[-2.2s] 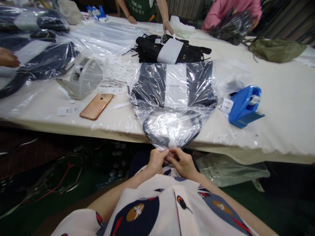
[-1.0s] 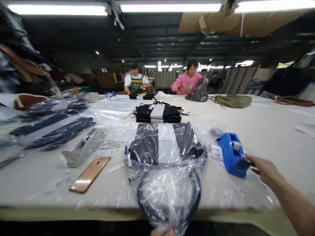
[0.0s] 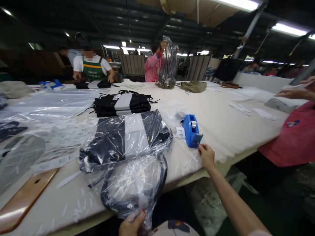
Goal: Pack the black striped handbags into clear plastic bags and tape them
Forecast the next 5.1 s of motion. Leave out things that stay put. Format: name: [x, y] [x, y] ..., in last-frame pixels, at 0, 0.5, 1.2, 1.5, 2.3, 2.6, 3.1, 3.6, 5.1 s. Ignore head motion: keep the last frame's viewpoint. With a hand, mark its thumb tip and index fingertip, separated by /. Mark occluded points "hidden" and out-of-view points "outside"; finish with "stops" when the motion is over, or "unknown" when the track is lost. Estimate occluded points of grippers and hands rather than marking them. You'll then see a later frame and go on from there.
left hand: [145, 208]/[144, 209] [145, 214]/[146, 213] [144, 215]/[145, 215] [144, 215]/[146, 215] [141, 200]/[143, 201] [142, 197]/[142, 198] stops
right hand: [198, 143]/[199, 145] [141, 210]/[145, 213] [146, 201]/[155, 197] [155, 214]/[147, 211] [142, 195]/[147, 195] [141, 191]/[146, 190] [200, 130]/[201, 133] [202, 139]/[202, 141] [144, 187]/[145, 178]

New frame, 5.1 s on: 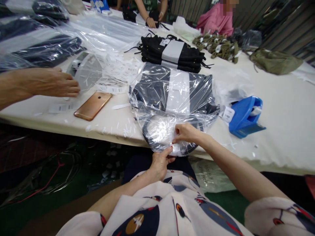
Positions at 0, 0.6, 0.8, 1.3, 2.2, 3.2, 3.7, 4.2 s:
left hand: [173, 147]/[170, 146] [170, 151]/[172, 150] [169, 146]/[170, 146] [169, 148]/[169, 146] [169, 147]/[167, 145] [169, 146]/[168, 145] [168, 145]/[168, 144] [167, 144]/[166, 144]
right hand: [174, 141]/[177, 135] [173, 159]/[166, 149] [177, 154]/[168, 148] [179, 155]/[171, 144] [177, 141]/[173, 138] [175, 141]/[171, 134] [174, 141]/[172, 135] [169, 142]/[171, 135]

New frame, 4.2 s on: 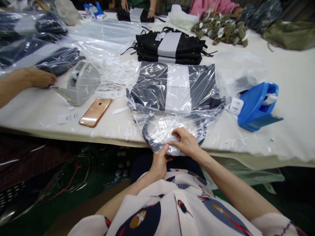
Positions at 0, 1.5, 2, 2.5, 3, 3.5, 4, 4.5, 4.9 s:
black striped handbag in clear plastic bag: [176, 104] [153, 95] [164, 97] [169, 101] [175, 101] [175, 100] [170, 99] [170, 99] [169, 96]
left hand: [168, 146]/[168, 145] [113, 52]/[116, 56] [154, 84]/[157, 68] [184, 138]/[193, 125] [194, 129]/[204, 123] [195, 129]/[203, 120] [196, 133]/[201, 123] [191, 134]/[202, 129] [197, 129]/[204, 122]
right hand: [170, 143]/[172, 136] [193, 101]/[198, 104] [192, 120]/[194, 124] [194, 125]/[200, 126] [211, 114]/[207, 118] [203, 129]/[208, 116] [200, 128]/[201, 122] [207, 131]/[202, 121] [202, 128]/[196, 123]

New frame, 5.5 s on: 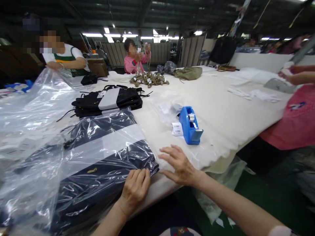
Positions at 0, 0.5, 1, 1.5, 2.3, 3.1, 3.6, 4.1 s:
black striped handbag in clear plastic bag: [89, 167] [90, 164] [88, 166] [92, 167] [89, 166] [93, 167] [100, 168] [107, 159]
left hand: [147, 175]/[151, 171] [148, 175]/[151, 172] [149, 175]/[151, 172] [149, 177]/[150, 173] [148, 178]/[149, 174] [145, 180]/[148, 175] [154, 178]/[153, 179] [73, 123]/[70, 122]
right hand: [163, 165]/[159, 155] [193, 124]/[197, 127] [196, 142]/[199, 146] [148, 176]/[152, 181] [149, 185]/[153, 184] [150, 180]/[151, 177] [151, 143]/[152, 140] [127, 128]/[134, 131]

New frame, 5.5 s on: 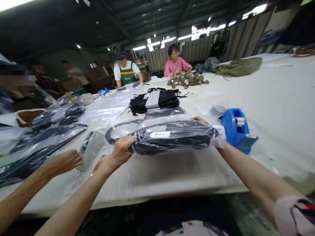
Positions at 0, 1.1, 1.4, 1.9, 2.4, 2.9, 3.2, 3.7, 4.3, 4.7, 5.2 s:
black striped handbag in clear plastic bag: [165, 133] [167, 143] [168, 141] [162, 141] [162, 143] [160, 142] [161, 140] [158, 142] [155, 140] [156, 139] [159, 142]
left hand: [136, 144]/[137, 146] [185, 154]/[185, 156] [186, 152]/[189, 149] [194, 155]/[196, 148] [195, 159]/[197, 153] [190, 164]/[193, 156] [194, 160]/[197, 156] stops
right hand: [193, 120]/[191, 119] [196, 166]/[201, 161] [197, 163]/[200, 160] [196, 158]/[196, 154] [197, 155]/[197, 153] [198, 155]/[199, 155] [198, 154]/[198, 156] [201, 156]/[203, 162] [243, 127]/[248, 130] [253, 143]/[251, 147] [220, 162]/[220, 165]

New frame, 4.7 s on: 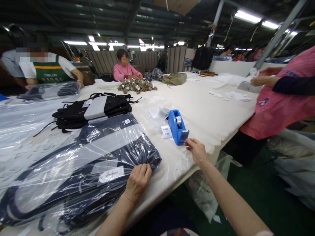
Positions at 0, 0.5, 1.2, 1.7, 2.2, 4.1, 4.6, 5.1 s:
black striped handbag in clear plastic bag: [94, 165] [101, 166] [98, 167] [101, 166] [103, 166] [106, 150] outside hidden
left hand: [149, 169]/[151, 166] [149, 171]/[150, 167] [151, 172]/[152, 167] [148, 167]/[150, 165] [143, 166]/[149, 162] [41, 204]/[48, 191] outside unknown
right hand: [187, 138]/[187, 141] [166, 166]/[167, 168] [150, 171]/[154, 175] [149, 174]/[152, 174] [149, 171]/[150, 170] unknown

